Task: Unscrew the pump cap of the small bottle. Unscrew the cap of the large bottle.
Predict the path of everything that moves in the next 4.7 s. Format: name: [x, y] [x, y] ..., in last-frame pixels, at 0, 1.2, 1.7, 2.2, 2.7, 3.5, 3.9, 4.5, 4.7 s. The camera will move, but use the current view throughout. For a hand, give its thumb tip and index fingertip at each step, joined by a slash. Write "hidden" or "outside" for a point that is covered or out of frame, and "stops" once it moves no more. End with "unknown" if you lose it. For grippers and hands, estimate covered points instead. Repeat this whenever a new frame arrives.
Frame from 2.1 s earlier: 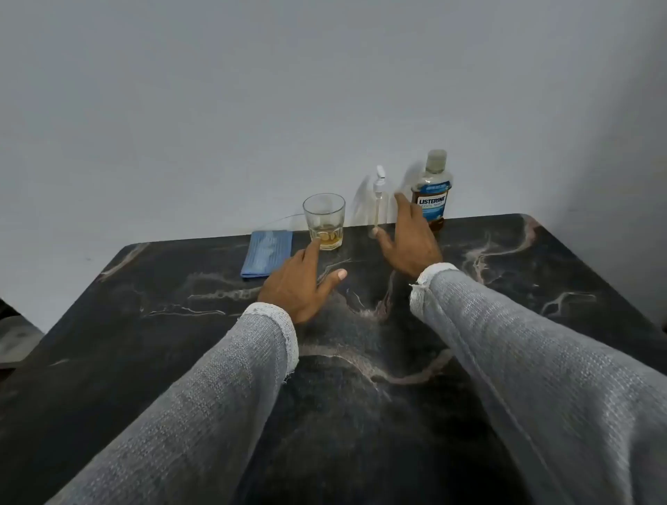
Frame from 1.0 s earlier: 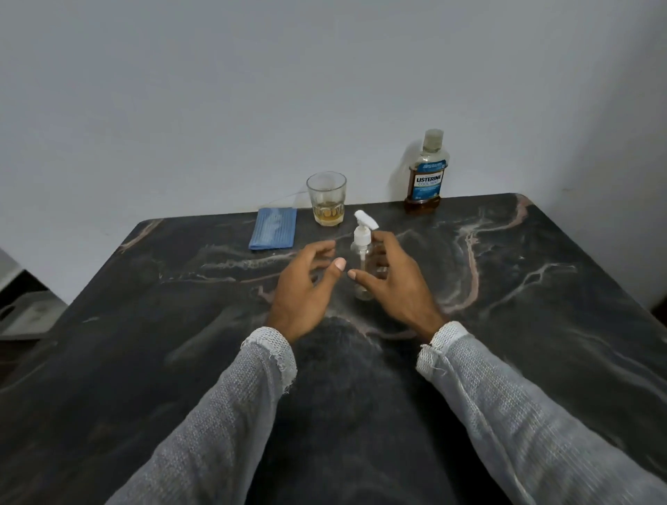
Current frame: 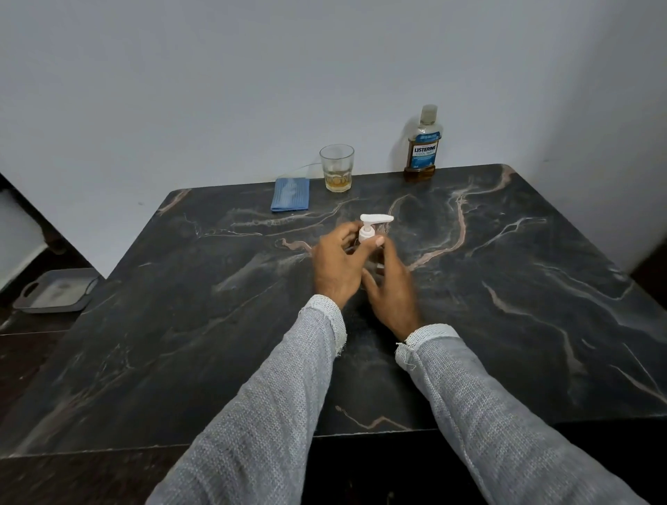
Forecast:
white pump cap with tube: [368, 229] [364, 226] [365, 228] [363, 226] [366, 227] [317, 163] [316, 243] [316, 250] [315, 250]
left hand: [379, 238]/[372, 225] [374, 244]/[366, 218] [374, 244]/[367, 220] [359, 231]/[367, 224] [364, 234]/[368, 222] [321, 163]/[312, 162] [322, 242]/[315, 246] [320, 250]/[314, 255] [320, 252]/[315, 255]

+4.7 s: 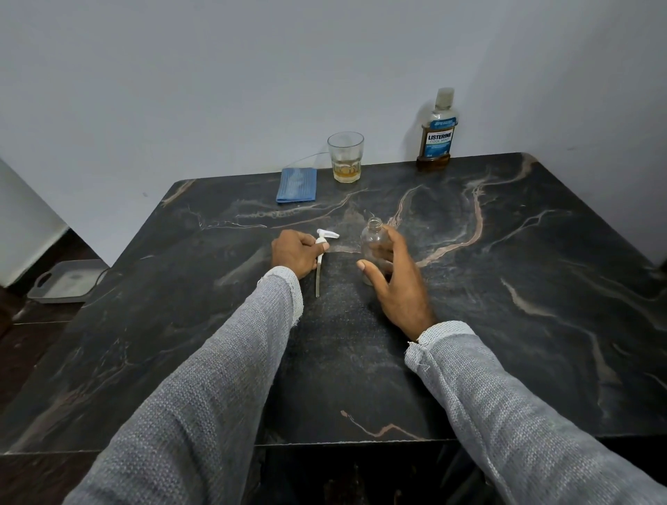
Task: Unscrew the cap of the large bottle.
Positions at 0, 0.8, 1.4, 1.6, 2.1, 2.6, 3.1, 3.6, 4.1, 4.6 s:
white pump cap with tube: [321, 244] [331, 254] stops
Listerine mouthwash bottle: [438, 136] [438, 136] [438, 136] [432, 135] [434, 143] [465, 184] [476, 247] [450, 259] stops
translucent white screw cap: [444, 98] [444, 98] [444, 98] [443, 97] [445, 101] [481, 134] [501, 191] [472, 210] [467, 205] hidden
left hand: [327, 245]/[321, 249] [352, 214]/[337, 199] [378, 198]/[363, 168] [376, 210]/[367, 169] [368, 212]/[366, 172] [350, 227]/[346, 190] [364, 288]/[357, 268] [448, 303]/[424, 262] [462, 290]/[445, 263] [459, 288]/[446, 261]
right hand: [360, 261]/[378, 225] [424, 224]/[419, 209] [425, 134]/[456, 109] [419, 127]/[453, 101] [422, 136]/[449, 108] [445, 178]/[482, 138] [452, 242]/[499, 187] [428, 263]/[475, 205] [462, 213]/[487, 187] [446, 186]/[471, 192]

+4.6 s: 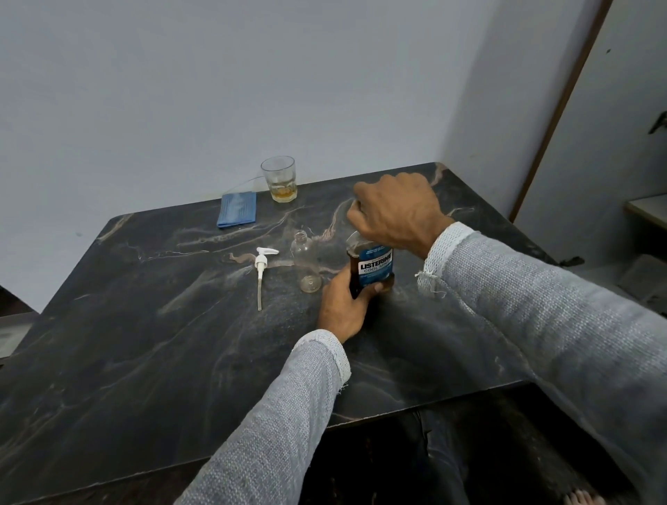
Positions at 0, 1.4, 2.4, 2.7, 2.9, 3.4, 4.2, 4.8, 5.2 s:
translucent white screw cap: hidden hidden [371, 213] [374, 212] [375, 209] [374, 210] [374, 212] [386, 190] [426, 187]
right hand: [351, 197]/[373, 200] [343, 202]/[372, 208] [344, 213]/[361, 205] [361, 225]/[350, 210] [349, 216]/[358, 183] [346, 217]/[357, 185] [360, 225]/[351, 199] [377, 193]/[368, 179] [421, 191]/[434, 180]

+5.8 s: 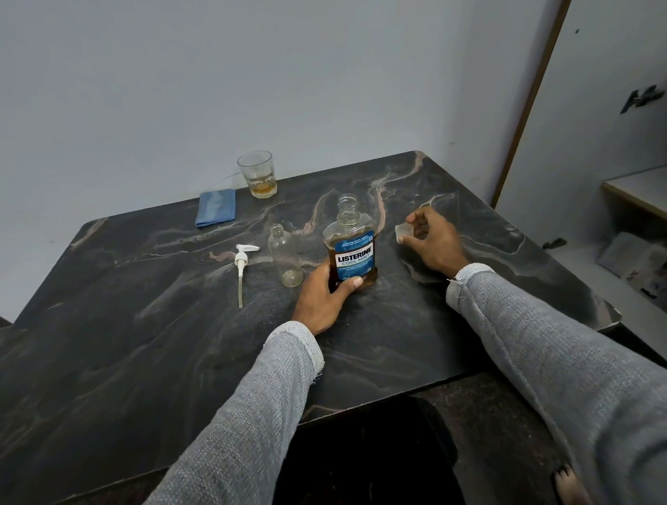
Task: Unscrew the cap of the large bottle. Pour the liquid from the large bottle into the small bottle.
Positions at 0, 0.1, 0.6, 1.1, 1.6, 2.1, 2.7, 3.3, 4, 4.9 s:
Listerine mouthwash bottle: [351, 250] [351, 250] [352, 250] [351, 252] [343, 250] [329, 224] [327, 217] [322, 213] [321, 210] [316, 207]
left hand: [358, 279]/[350, 256] [358, 278]/[350, 256] [366, 280]/[349, 257] [314, 290]/[306, 277] [296, 274]/[262, 246] [301, 277]/[279, 250] stops
right hand: [400, 237]/[409, 223] [400, 240]/[408, 227] [397, 235]/[406, 215] [349, 257]/[362, 212] [333, 256]/[342, 224] [322, 240]/[326, 205] [329, 237]/[325, 200] [327, 233]/[320, 196] [328, 226]/[318, 190] [324, 223]/[311, 185]

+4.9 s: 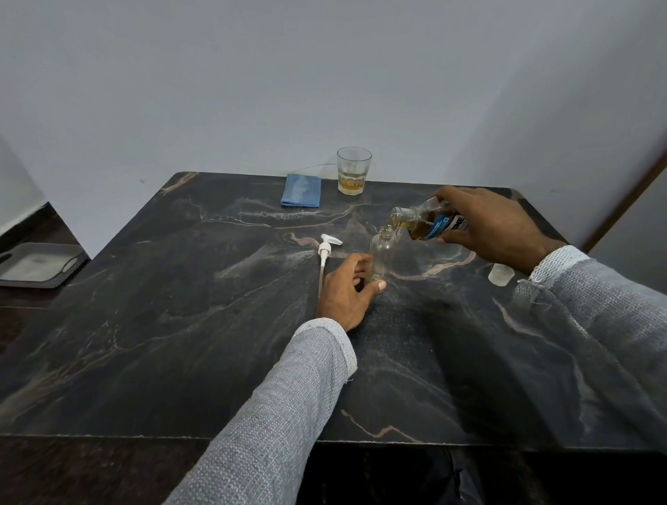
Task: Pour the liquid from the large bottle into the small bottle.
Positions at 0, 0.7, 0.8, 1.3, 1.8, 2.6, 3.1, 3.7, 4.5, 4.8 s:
Listerine mouthwash bottle: [432, 221] [439, 214] [438, 214] [440, 213] [443, 211] [444, 211] [444, 209] stops
right hand: [436, 239]/[434, 197] [441, 230]/[439, 190] [442, 229]/[439, 190] [443, 230]/[441, 190] [446, 227]/[443, 187] [446, 226]/[443, 186] [447, 224]/[443, 183] [449, 220]/[444, 180] stops

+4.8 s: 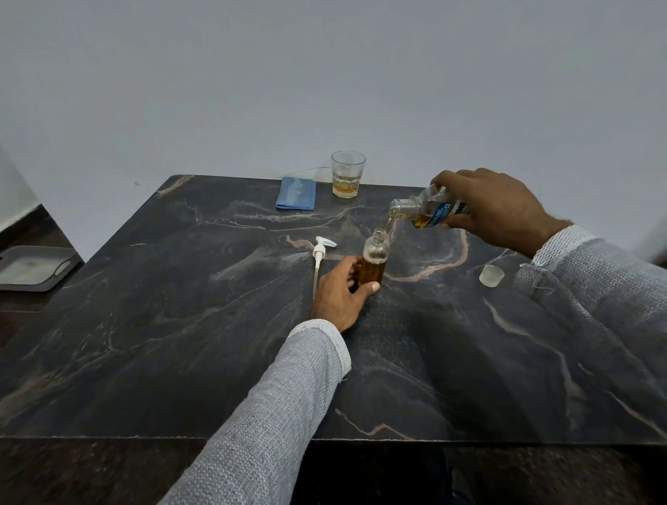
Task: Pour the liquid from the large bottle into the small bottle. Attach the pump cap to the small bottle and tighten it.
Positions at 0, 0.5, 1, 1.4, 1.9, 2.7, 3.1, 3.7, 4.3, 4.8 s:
Listerine mouthwash bottle: [435, 207] [434, 209] [432, 208] [431, 209] [439, 230] [457, 249] stops
right hand: [438, 220]/[434, 182] [437, 220]/[434, 181] [436, 218]/[432, 180] [434, 219]/[430, 182] [428, 236]/[440, 207] [452, 252]/[457, 231] [454, 260]/[459, 233] [409, 285]/[422, 277] [363, 279]/[384, 254] [362, 276]/[381, 255]

